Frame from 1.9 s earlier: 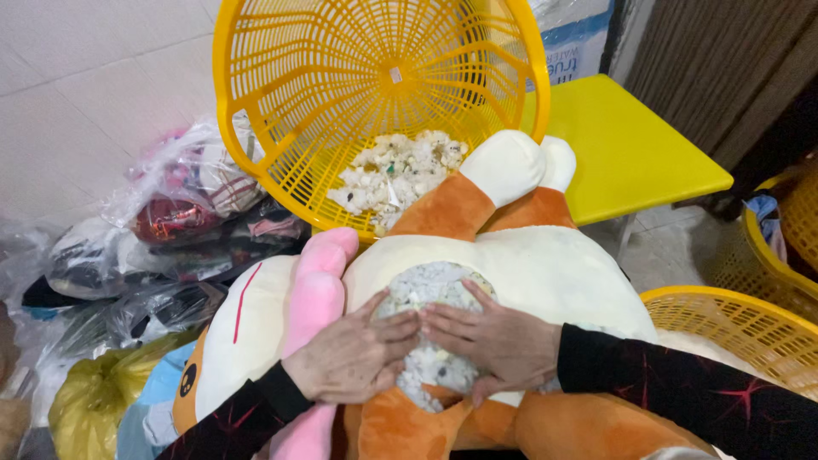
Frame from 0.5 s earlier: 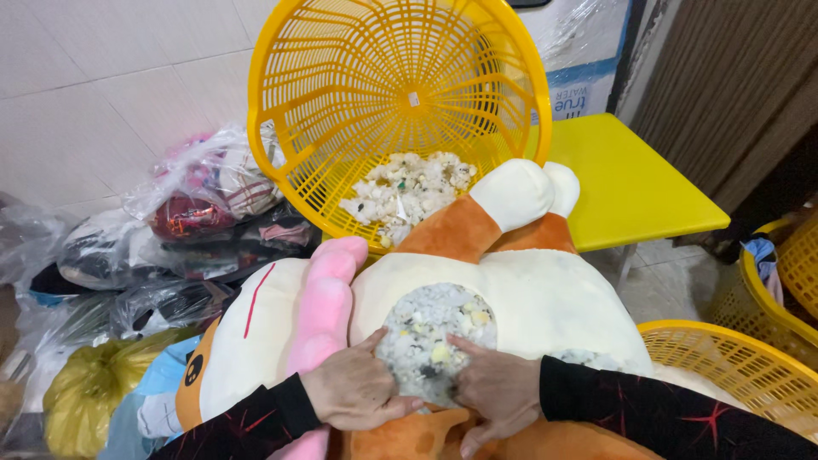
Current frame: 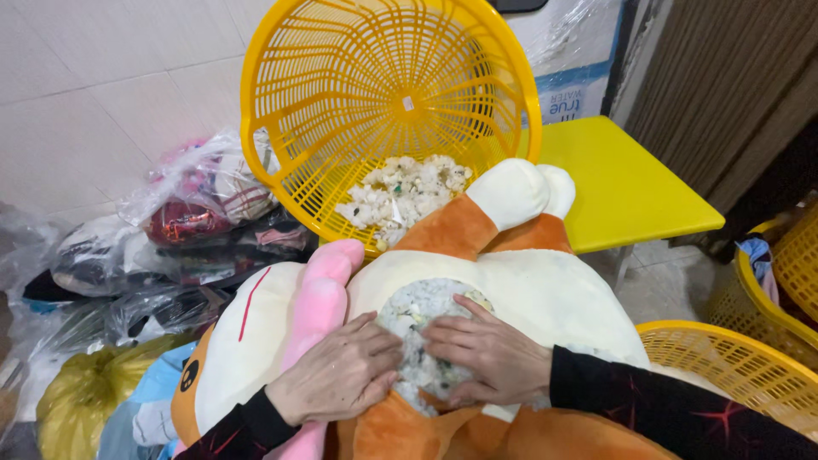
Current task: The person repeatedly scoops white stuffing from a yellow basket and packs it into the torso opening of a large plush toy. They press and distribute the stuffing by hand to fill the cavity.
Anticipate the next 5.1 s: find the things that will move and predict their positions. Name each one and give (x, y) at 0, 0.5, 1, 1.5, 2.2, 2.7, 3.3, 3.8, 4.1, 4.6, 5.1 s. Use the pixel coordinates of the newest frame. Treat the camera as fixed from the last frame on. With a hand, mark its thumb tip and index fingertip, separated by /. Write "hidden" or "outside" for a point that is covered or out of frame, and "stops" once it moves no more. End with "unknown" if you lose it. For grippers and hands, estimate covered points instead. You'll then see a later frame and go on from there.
large orange and white plush toy: (419, 339) (421, 334) (412, 317) (412, 317) (412, 317) (412, 317) (420, 334) stops
small clump of white stuffing: hidden hidden (389, 194) (393, 214) (405, 166) (446, 303) (427, 326) hidden hidden hidden hidden
left hand: (396, 378)/(400, 361) (395, 357)/(388, 367) (373, 180)/(373, 177) (372, 211)/(376, 201) (410, 173)/(405, 167) (429, 310)/(442, 290) (404, 346)/(409, 345) (421, 391)/(408, 362) (424, 397)/(372, 390) (426, 395)/(406, 352) (428, 371)/(402, 361)
right hand: (449, 407)/(430, 349) (443, 401)/(419, 347) (404, 203)/(413, 193) (410, 215)/(419, 209) (406, 195)/(412, 139) (466, 328)/(458, 300) (461, 400)/(438, 338) (468, 435)/(434, 380) (464, 426)/(434, 372) (458, 437)/(431, 369) (463, 374)/(447, 319)

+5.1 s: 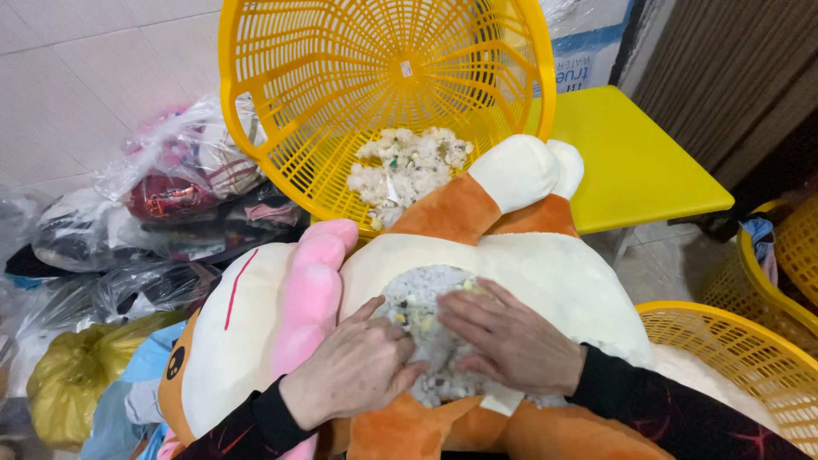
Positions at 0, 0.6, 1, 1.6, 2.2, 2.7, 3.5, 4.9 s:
tuft of white stuffing: hidden hidden hidden hidden (386, 211) (384, 204) (384, 206) (423, 329)
left hand: (421, 376)/(394, 363) (431, 363)/(414, 311) (431, 404)/(428, 374) (384, 232)/(392, 221) (375, 192)/(384, 175) (382, 197)/(381, 196) (364, 197)/(355, 187) (357, 372)/(416, 307)
right hand: (458, 376)/(443, 319) (458, 350)/(462, 312) (473, 388)/(459, 344) (445, 266)/(460, 245) (402, 199)/(417, 201) (409, 205)/(426, 204) (414, 198)/(424, 186) (447, 403)/(436, 304)

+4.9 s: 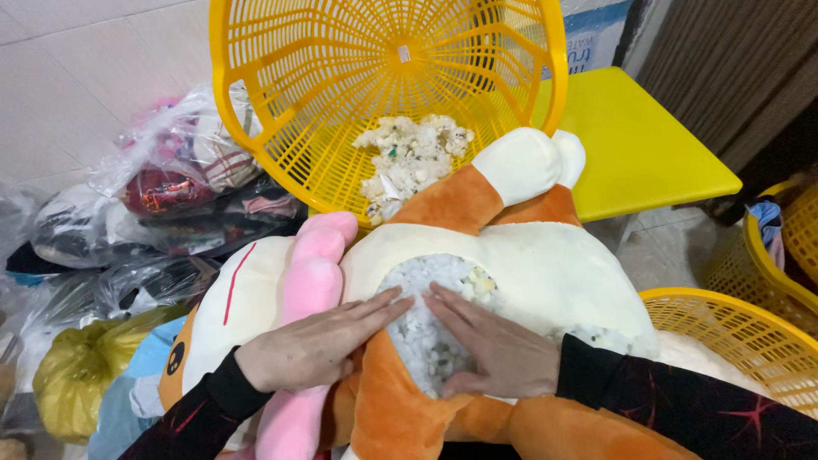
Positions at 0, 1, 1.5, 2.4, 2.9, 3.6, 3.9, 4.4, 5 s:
left hand: (353, 367)/(412, 300) (350, 398)/(377, 333) (383, 400)/(368, 358) (366, 323)/(377, 312) (383, 324)/(395, 310) (440, 389)/(429, 392) (432, 402)/(391, 397) (425, 375)/(410, 359) (431, 334)/(422, 297)
right hand: (446, 396)/(433, 296) (452, 390)/(418, 327) (473, 406)/(427, 343) (442, 445)/(405, 351) (419, 444)/(434, 395) (481, 413)/(466, 398) (475, 421)/(459, 405) (467, 443)/(434, 350) (455, 348)/(438, 297)

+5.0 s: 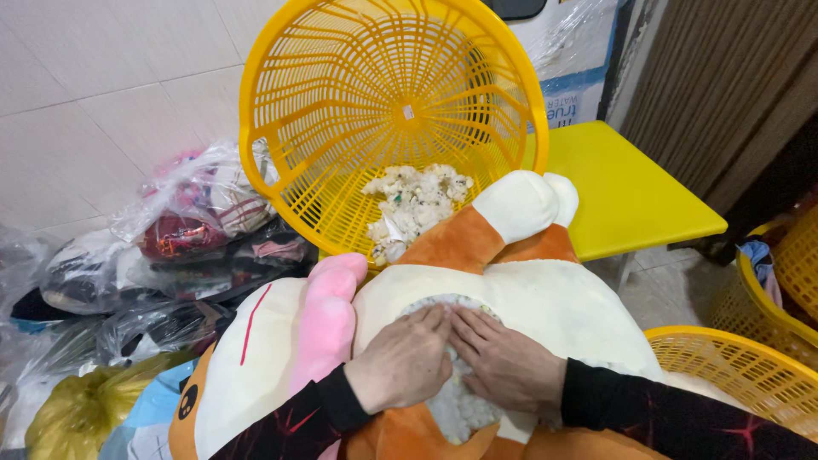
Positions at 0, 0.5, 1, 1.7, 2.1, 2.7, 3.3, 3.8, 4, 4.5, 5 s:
left hand: (446, 365)/(436, 329) (442, 342)/(424, 301) outside/(437, 405) outside/(389, 447) (398, 406)/(412, 373) (411, 390)/(396, 382) (415, 364)/(428, 336) (444, 373)/(440, 328) (442, 372)/(439, 329) (470, 435)/(477, 398) (439, 376)/(456, 363)
right hand: (469, 380)/(451, 329) (469, 360)/(479, 327) outside/(478, 404) (485, 457)/(472, 416) (461, 435)/(432, 359) outside/(463, 421) (461, 403)/(446, 357) (460, 354)/(473, 312) (456, 354)/(468, 312) (504, 427)/(483, 355) (488, 382)/(473, 324)

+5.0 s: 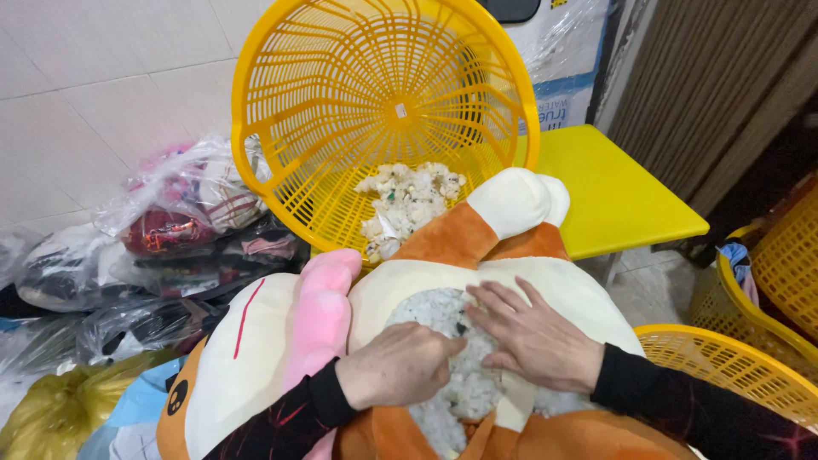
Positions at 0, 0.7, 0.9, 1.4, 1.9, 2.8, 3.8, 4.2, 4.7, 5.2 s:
large orange and white plush toy: (415, 351) (410, 324) (410, 324) (410, 324) (410, 324) (410, 324) (417, 347) (424, 341) (419, 348) (415, 343)
handful of white stuffing: hidden hidden (393, 236) (401, 242) (390, 204) (439, 280) (433, 333) hidden hidden hidden
white paper scrap: (386, 226) (386, 226) (391, 221) (401, 212) (398, 208) (392, 199) stops
left hand: (439, 366)/(456, 353) (369, 205)/(368, 200) (372, 254)/(370, 228) (394, 233)/(393, 221) (377, 192)/(379, 188) (433, 286)/(426, 267) (440, 364)/(400, 373) (400, 349)/(414, 338) (391, 328)/(396, 299) (368, 434)/(424, 384)
right hand: (487, 372)/(471, 315) (410, 196)/(414, 196) (403, 228)/(381, 228) (420, 226)/(424, 218) (406, 206)/(404, 193) (448, 302)/(428, 266) (460, 396)/(444, 338) (459, 384)/(425, 340) (425, 361)/(406, 332) (507, 408)/(471, 375)

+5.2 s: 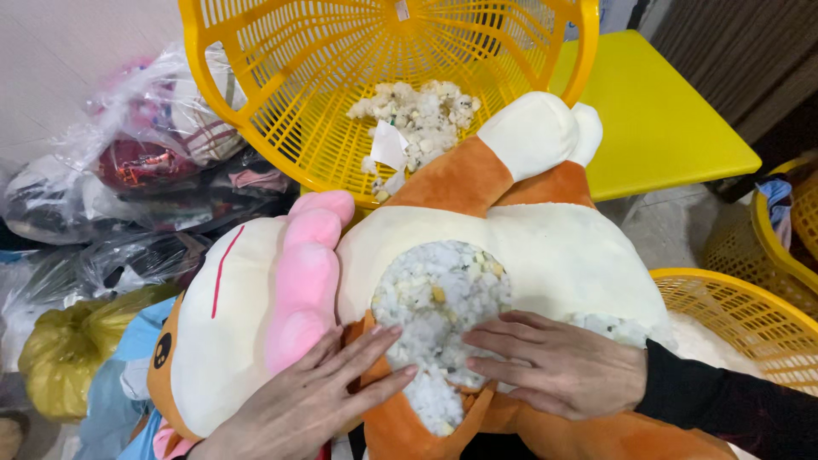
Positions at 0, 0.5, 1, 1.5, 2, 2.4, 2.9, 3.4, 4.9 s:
left hand: (357, 420)/(418, 372) (394, 410)/(410, 402) (396, 365)/(413, 349) (398, 322)/(386, 283) (410, 344)/(402, 307) outside/(432, 433) outside outside/(417, 450) (418, 395)/(425, 329)
right hand: (511, 397)/(471, 362) (512, 448)/(483, 408) (484, 387)/(474, 347) (487, 307)/(487, 305) (497, 303)/(499, 311) (485, 426)/(452, 399) (476, 437)/(432, 388) (477, 427)/(436, 377) (491, 418)/(451, 296)

